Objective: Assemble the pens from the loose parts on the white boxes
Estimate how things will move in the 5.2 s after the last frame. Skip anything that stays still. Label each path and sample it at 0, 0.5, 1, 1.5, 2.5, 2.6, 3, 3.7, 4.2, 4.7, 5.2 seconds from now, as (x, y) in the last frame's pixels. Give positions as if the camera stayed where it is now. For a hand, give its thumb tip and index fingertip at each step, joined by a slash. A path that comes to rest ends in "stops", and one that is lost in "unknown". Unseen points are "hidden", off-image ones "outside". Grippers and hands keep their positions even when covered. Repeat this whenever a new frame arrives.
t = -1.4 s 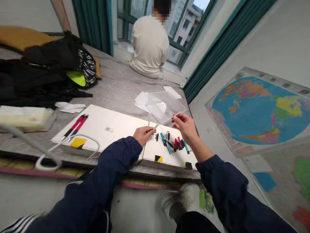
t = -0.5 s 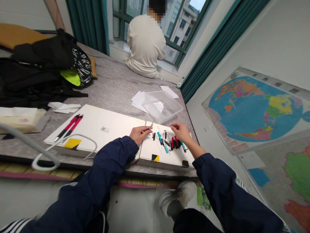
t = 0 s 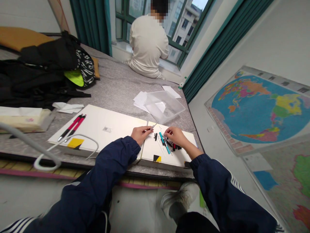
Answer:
right hand: (166, 134)/(166, 135) (159, 136)/(160, 137) (159, 128)/(160, 133) (153, 131)/(151, 132) (169, 124)/(165, 124) (169, 125)/(165, 125) (167, 127)/(163, 126) (164, 132)/(161, 126) (172, 135)/(171, 131) (168, 135)/(167, 134) (167, 134)/(166, 133)

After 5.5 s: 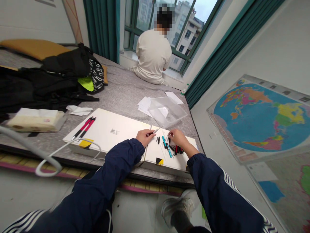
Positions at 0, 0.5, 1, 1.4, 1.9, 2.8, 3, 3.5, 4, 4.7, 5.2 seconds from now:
white pen barrel: (154, 133) (154, 133) (153, 132) (153, 131) (154, 132) (154, 134) (158, 138) (173, 225) outside outside outside
black pen grip: hidden hidden hidden (169, 140) (171, 131) (161, 130) (167, 137) (188, 222) outside outside outside
left hand: (155, 134)/(155, 132) (156, 134)/(155, 132) (155, 134)/(155, 132) (155, 134)/(155, 132) (155, 134)/(155, 133) (156, 135)/(157, 133) (160, 140)/(162, 138) (176, 232)/(184, 219) outside outside outside
right hand: (170, 136)/(169, 135) (171, 135)/(169, 135) (170, 133)/(170, 133) (169, 138)/(171, 139) (169, 131)/(170, 129) (165, 129)/(164, 127) (171, 137)/(170, 135) (200, 225)/(200, 225) outside outside outside

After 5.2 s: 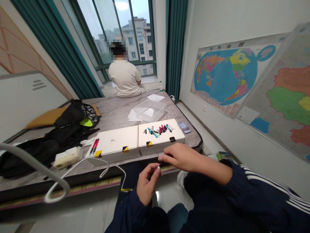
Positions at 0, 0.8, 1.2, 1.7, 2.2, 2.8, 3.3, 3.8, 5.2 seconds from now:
white pen barrel: (157, 170) (159, 169) (157, 164) (157, 160) (132, 133) (132, 133) (134, 134) (136, 135) (145, 179)
black pen grip: (160, 164) (162, 163) (158, 159) (159, 158) (132, 127) (133, 129) (135, 129) (139, 130) (150, 172)
small silver pen tip: hidden hidden hidden hidden hidden hidden (150, 126) (138, 125) (153, 168)
left hand: (160, 169)/(161, 167) (160, 171)/(164, 171) (160, 167)/(163, 169) (157, 163)/(159, 158) (134, 131)/(135, 129) (134, 133)/(136, 131) (135, 133)/(138, 131) (137, 134)/(141, 132) (147, 182)/(151, 171)
right hand: (162, 160)/(168, 160) (163, 168)/(165, 164) (163, 167)/(159, 164) (162, 171)/(157, 155) (168, 148)/(165, 140) (153, 124)/(152, 125) (153, 125)/(152, 127) (139, 125)/(138, 125) (152, 166)/(156, 168)

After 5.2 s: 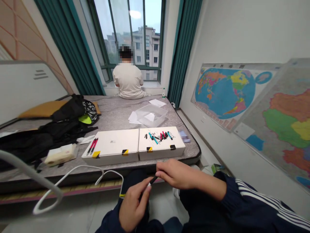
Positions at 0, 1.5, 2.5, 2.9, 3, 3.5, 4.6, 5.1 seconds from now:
white pen barrel: (147, 186) (157, 173) (148, 169) (152, 174) stops
black pen grip: (153, 180) (166, 160) (145, 162) (149, 164) stops
small silver pen tip: (157, 175) (170, 155) (143, 156) (147, 158) (147, 159) stops
left hand: (149, 190)/(153, 178) (145, 169)/(162, 172) (154, 176)/(155, 173) (158, 181)/(158, 178) (158, 182)/(159, 178) (158, 184)/(158, 180) stops
right hand: (158, 174)/(160, 176) (166, 151)/(172, 160) (173, 131)/(173, 131) (168, 137)/(168, 136) (166, 138)/(166, 138) (163, 139)/(164, 138) stops

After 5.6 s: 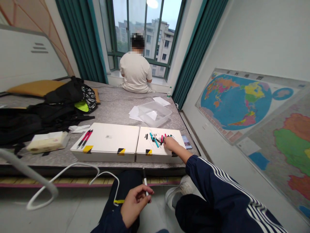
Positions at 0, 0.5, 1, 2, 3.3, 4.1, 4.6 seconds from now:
white pen barrel: (146, 186) (140, 180) (144, 169) (133, 181) (135, 175) (133, 173) (147, 180)
black pen grip: (144, 173) (132, 170) (131, 168) (112, 184) (115, 173) (113, 174) hidden
small silver pen tip: (143, 168) (129, 165) (124, 168) (100, 186) (106, 173) (103, 175) hidden
small black pen clicker: hidden (165, 135) (169, 171) (155, 185) (157, 182) (154, 176) (153, 176)
left hand: (152, 197)/(152, 194) (148, 184)/(147, 181) (149, 171)/(150, 163) (145, 187)/(144, 173) (144, 183)/(146, 169) (144, 181)/(145, 168) (146, 185)/(146, 166)
right hand: (165, 144)/(165, 144) (167, 135)/(165, 135) (173, 173)/(169, 176) (162, 187)/(158, 187) (160, 186)/(158, 185) (159, 180)/(157, 180) (157, 179)/(161, 188)

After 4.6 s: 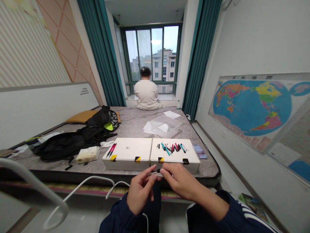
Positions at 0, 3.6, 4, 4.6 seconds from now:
white pen barrel: (155, 173) hidden (112, 147) (112, 148)
right hand: (162, 171)/(166, 179) (180, 209)/(178, 204) (182, 209)/(179, 205) (182, 209)/(179, 202)

